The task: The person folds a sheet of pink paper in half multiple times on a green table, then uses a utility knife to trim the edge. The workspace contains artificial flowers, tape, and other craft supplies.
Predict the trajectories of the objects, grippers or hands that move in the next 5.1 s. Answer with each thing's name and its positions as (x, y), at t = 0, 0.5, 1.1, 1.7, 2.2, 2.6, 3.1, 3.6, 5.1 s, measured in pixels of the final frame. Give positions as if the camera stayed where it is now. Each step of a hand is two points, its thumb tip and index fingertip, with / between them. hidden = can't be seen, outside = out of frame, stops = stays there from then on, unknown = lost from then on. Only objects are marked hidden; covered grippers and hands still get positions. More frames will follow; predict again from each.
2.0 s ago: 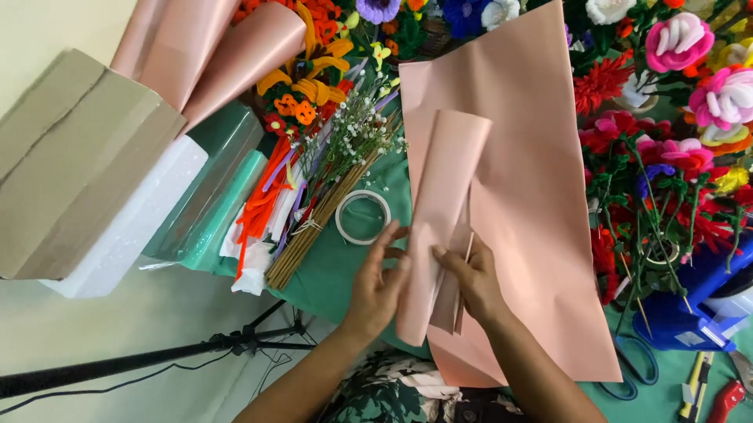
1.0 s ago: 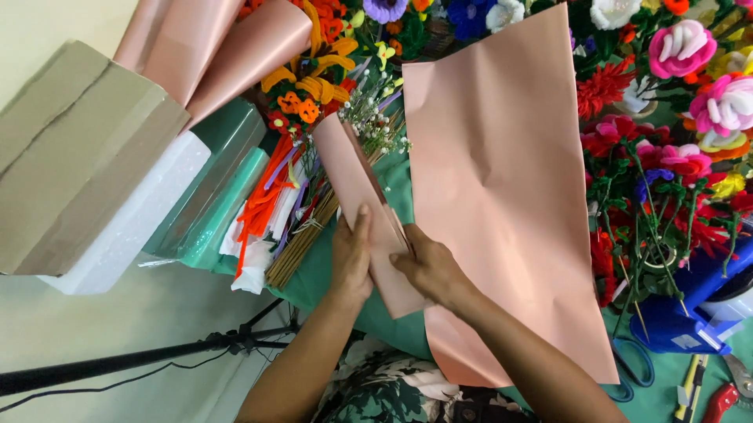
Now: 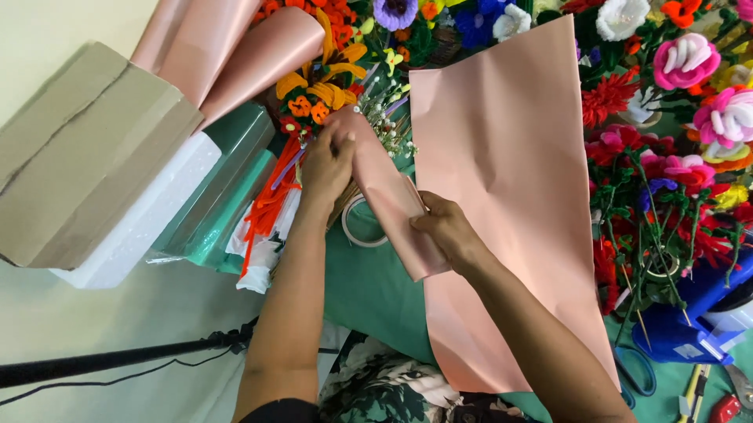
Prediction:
small folded pink paper: (386, 194) (378, 184) (339, 194) (343, 189) (342, 178) (327, 154) (323, 143) (309, 142) (321, 163)
large pink wrapping paper sheet: (511, 206) (511, 206) (511, 206) (511, 206) (511, 206) (511, 206) (511, 206) (511, 206) (525, 217)
left hand: (354, 137)/(337, 122) (315, 111)/(305, 90) (301, 100)/(303, 84) (291, 86)/(302, 79) (308, 88)/(315, 82) (330, 134)/(326, 108) (319, 230)/(318, 183) (289, 213)/(289, 182) (347, 222)/(306, 174)
right hand: (418, 223)/(404, 201) (403, 210)/(393, 187) (355, 219)/(351, 196) (369, 225)/(360, 196) (358, 216)/(363, 189) (335, 180)/(336, 165) (318, 175)/(329, 168) (402, 204)/(395, 190) (577, 175)/(581, 187)

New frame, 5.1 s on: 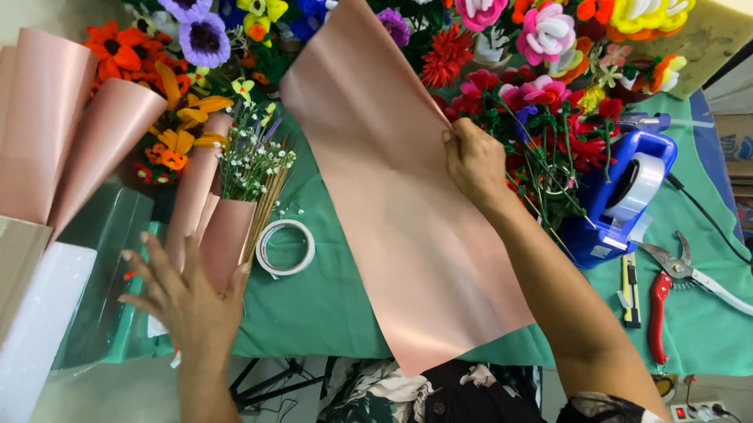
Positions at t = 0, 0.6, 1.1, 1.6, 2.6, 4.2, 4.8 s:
large pink wrapping paper sheet: (402, 194) (433, 151) (417, 142) (411, 133) (420, 140) (258, 199) (339, 148)
left hand: (244, 263)/(188, 233) (353, 176)/(355, 176) (330, 153)/(329, 142) (316, 129)/(319, 132) (325, 84)/(309, 96) (99, 12)/(111, 27) (231, 175)/(221, 166)
right hand: (450, 133)/(458, 142) (534, 124)/(534, 133) (499, 127)/(501, 116) (512, 128)/(515, 90) (550, 40)/(561, 71) (392, 153)/(386, 157) (435, 107)/(455, 122)

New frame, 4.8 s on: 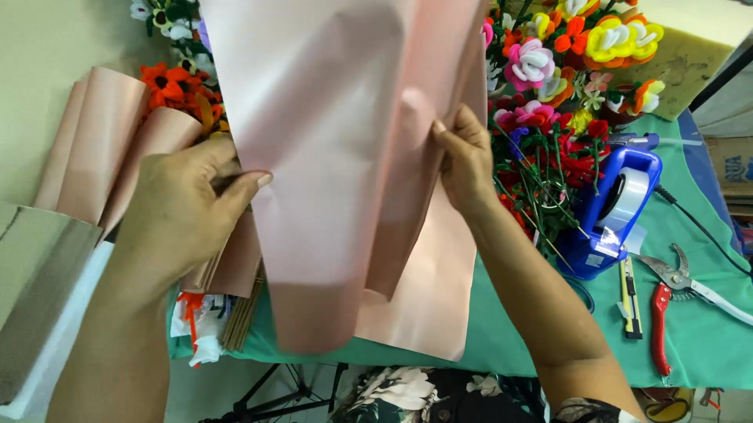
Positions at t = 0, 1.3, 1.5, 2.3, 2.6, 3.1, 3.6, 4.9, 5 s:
large pink wrapping paper sheet: (347, 153) (360, 247) (389, 226) (377, 150) (353, 133) (390, 240) (409, 245) (402, 270) (395, 276)
left hand: (258, 177)/(251, 168) (249, 100)/(254, 102) (250, 129)/(273, 122) (316, 122)/(314, 94) (234, 114)/(229, 98) (320, 221)/(316, 227) (331, 249)/(341, 254) (374, 289)/(383, 289) (377, 286)/(387, 287)
right hand: (433, 126)/(451, 138) (480, 132)/(466, 121) (490, 125)/(481, 123) (535, 92)/(507, 67) (520, 120)/(459, 122) (454, 244)/(453, 241) (521, 248)/(481, 249) (354, 258)/(339, 234) (353, 261)/(339, 242)

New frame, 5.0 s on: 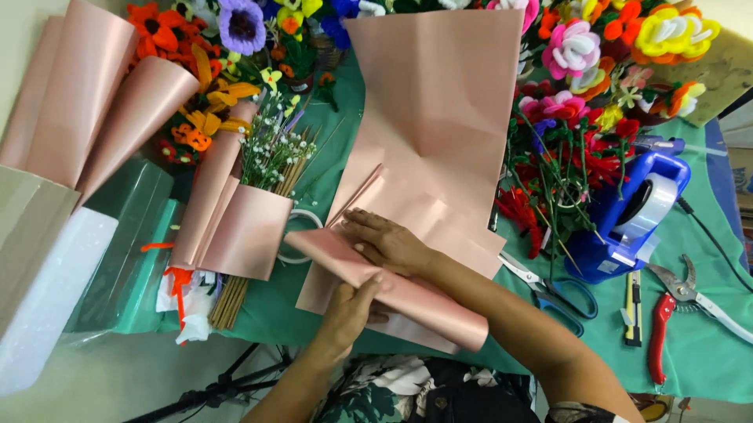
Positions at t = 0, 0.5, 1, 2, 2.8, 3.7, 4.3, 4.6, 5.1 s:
large pink wrapping paper sheet: (400, 264) (449, 241) (453, 232) (413, 252) (376, 221) (289, 255) (262, 245) (254, 218) (251, 193)
left hand: (382, 275)/(391, 276) (424, 247)/(419, 257) (425, 256)/(410, 231) (396, 254)/(374, 230) (344, 270)/(324, 232) (184, 228)/(177, 202) (197, 234)/(191, 207) (209, 233)/(193, 205) (275, 261)/(235, 219)
right hand: (357, 246)/(342, 224) (432, 188)/(404, 180) (477, 224)/(460, 206) (480, 224)/(434, 234) (390, 217)/(393, 197) (302, 234)/(297, 213) (276, 192)/(283, 192) (272, 172)/(278, 177) (261, 155)/(273, 146)

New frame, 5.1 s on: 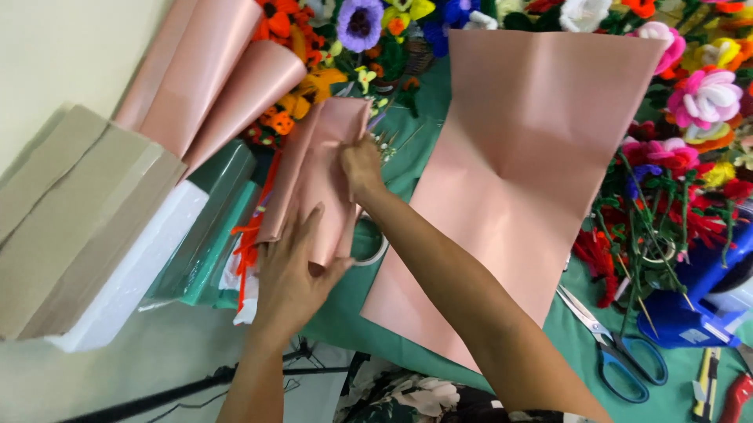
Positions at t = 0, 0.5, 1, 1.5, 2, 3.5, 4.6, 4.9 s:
large pink wrapping paper sheet: (327, 182) (309, 160) (318, 180) (309, 173) (313, 179) (307, 175) stops
large pink wrapping paper sheet: (504, 192) (504, 192) (504, 192) (504, 192) (504, 192) (505, 200) (489, 207) (489, 207)
left hand: (350, 256)/(318, 207) (304, 237)/(312, 195) (323, 285)/(297, 214) (295, 222)/(309, 201) (269, 224)/(274, 209) (439, 320)/(442, 281) (399, 307)/(378, 257) (401, 311)/(381, 262)
right hand: (340, 145)/(350, 138) (347, 129)/(361, 108) (545, 204)/(546, 182) (589, 251)/(589, 228) (539, 239)/(535, 221) (601, 139)/(612, 134) (560, 363)/(550, 328) (541, 375)/(534, 327)

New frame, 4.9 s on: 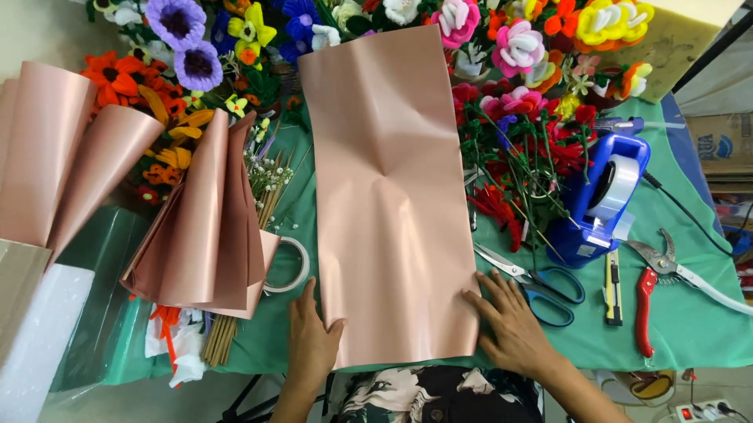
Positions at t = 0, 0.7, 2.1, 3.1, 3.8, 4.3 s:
large pink wrapping paper sheet: (391, 197) (399, 231) (401, 244) stops
left hand: (342, 321)/(310, 280) (303, 330)/(316, 295) (349, 308)/(322, 273) (411, 307)/(395, 267) stops
right hand: (482, 335)/(463, 293) (510, 320)/(483, 318) (491, 300)/(498, 312) stops

